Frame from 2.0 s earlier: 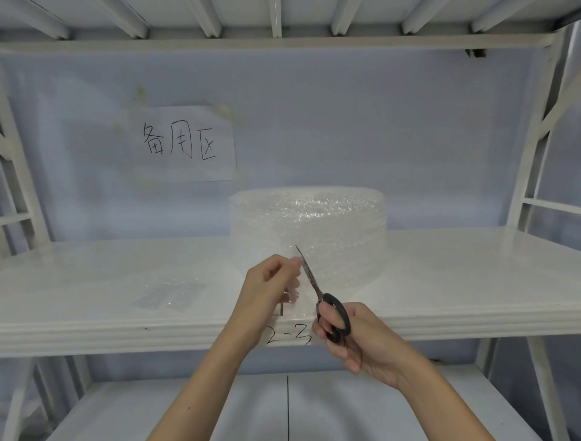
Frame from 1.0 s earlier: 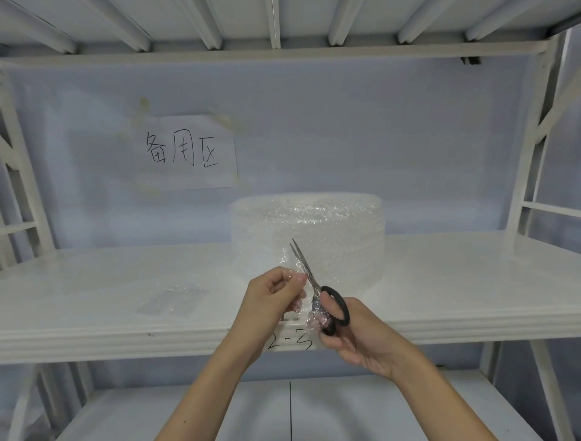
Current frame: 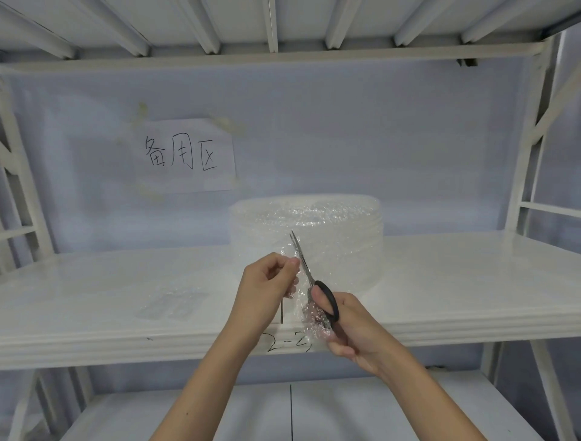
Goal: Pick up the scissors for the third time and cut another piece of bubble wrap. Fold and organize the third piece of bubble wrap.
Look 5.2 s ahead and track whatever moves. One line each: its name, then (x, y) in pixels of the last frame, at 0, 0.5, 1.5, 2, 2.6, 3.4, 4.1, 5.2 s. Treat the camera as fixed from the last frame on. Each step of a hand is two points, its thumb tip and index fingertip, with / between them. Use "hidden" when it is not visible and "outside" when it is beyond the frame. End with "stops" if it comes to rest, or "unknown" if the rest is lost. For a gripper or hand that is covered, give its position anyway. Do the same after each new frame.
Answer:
black-handled scissors: (314, 284) (312, 275) (314, 268) (383, 252) (398, 286) stops
small piece of bubble wrap: (301, 296) (305, 304) (301, 305) (296, 286) (289, 285) (222, 305) (215, 301) (228, 293)
left hand: (297, 259)/(299, 275) (300, 271)/(302, 285) (301, 281)/(307, 298) (295, 277)/(301, 291) (289, 271)/(295, 284) (221, 280)/(226, 271) (208, 279)/(216, 260) (230, 298)/(238, 278)
right hand: (305, 290)/(314, 317) (300, 276)/(295, 303) (308, 275)/(308, 306) (370, 261)/(361, 284) (403, 273)/(410, 283) (228, 292)/(226, 298) (223, 296)/(220, 290) (233, 274)/(225, 280)

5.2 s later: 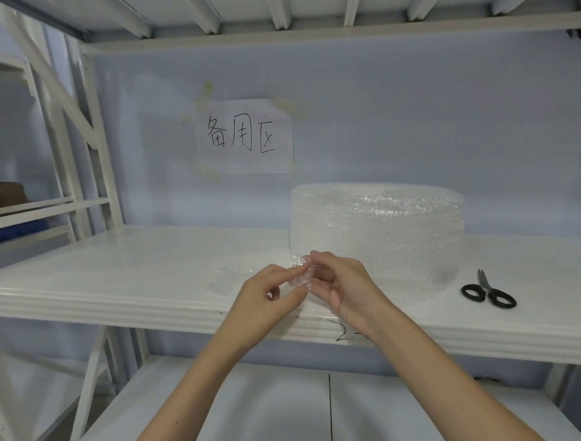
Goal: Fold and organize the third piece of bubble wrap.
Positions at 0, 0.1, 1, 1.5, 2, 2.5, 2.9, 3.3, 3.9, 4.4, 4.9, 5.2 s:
small piece of bubble wrap: (302, 277) (303, 280) (291, 282) (286, 272) (270, 273) (248, 280) (240, 280) (243, 282) stops
left hand: (305, 283)/(314, 264) (303, 275)/(316, 265) (287, 275)/(284, 283) (283, 274)/(280, 283) (265, 273)/(267, 279) (205, 254)/(216, 252) (195, 261)/(208, 255) (214, 270)/(228, 260) (218, 272)/(230, 259) (217, 271)/(229, 259) (225, 286)/(234, 264) (222, 290)/(230, 273)
right hand: (307, 259)/(298, 264) (304, 260)/(297, 265) (289, 259)/(287, 260) (289, 254)/(288, 260) (273, 266)/(272, 265) (281, 272)/(286, 269) (276, 266)/(282, 252) (259, 293)/(264, 255) (276, 283)/(280, 266) (276, 285)/(277, 271) (275, 288)/(271, 273) (272, 287)/(264, 272)

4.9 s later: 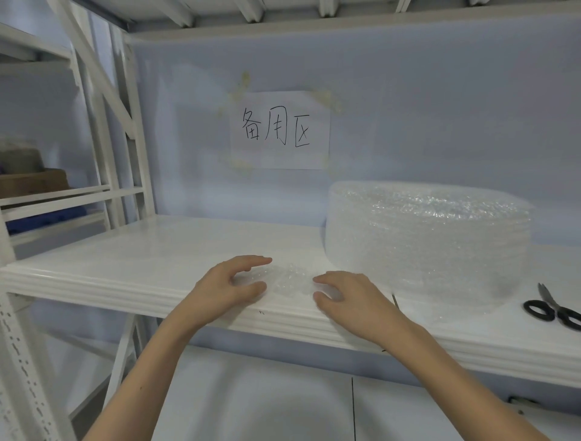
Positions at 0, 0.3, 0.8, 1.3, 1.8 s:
left hand: (265, 284)/(274, 261) (260, 288)/(269, 271) (259, 275)/(269, 259) (281, 285)/(283, 271) (266, 269)/(268, 257)
right hand: (317, 290)/(311, 273) (313, 288)/(304, 272) (315, 281)/(303, 273) (307, 284)/(300, 272) (305, 287)/(297, 275)

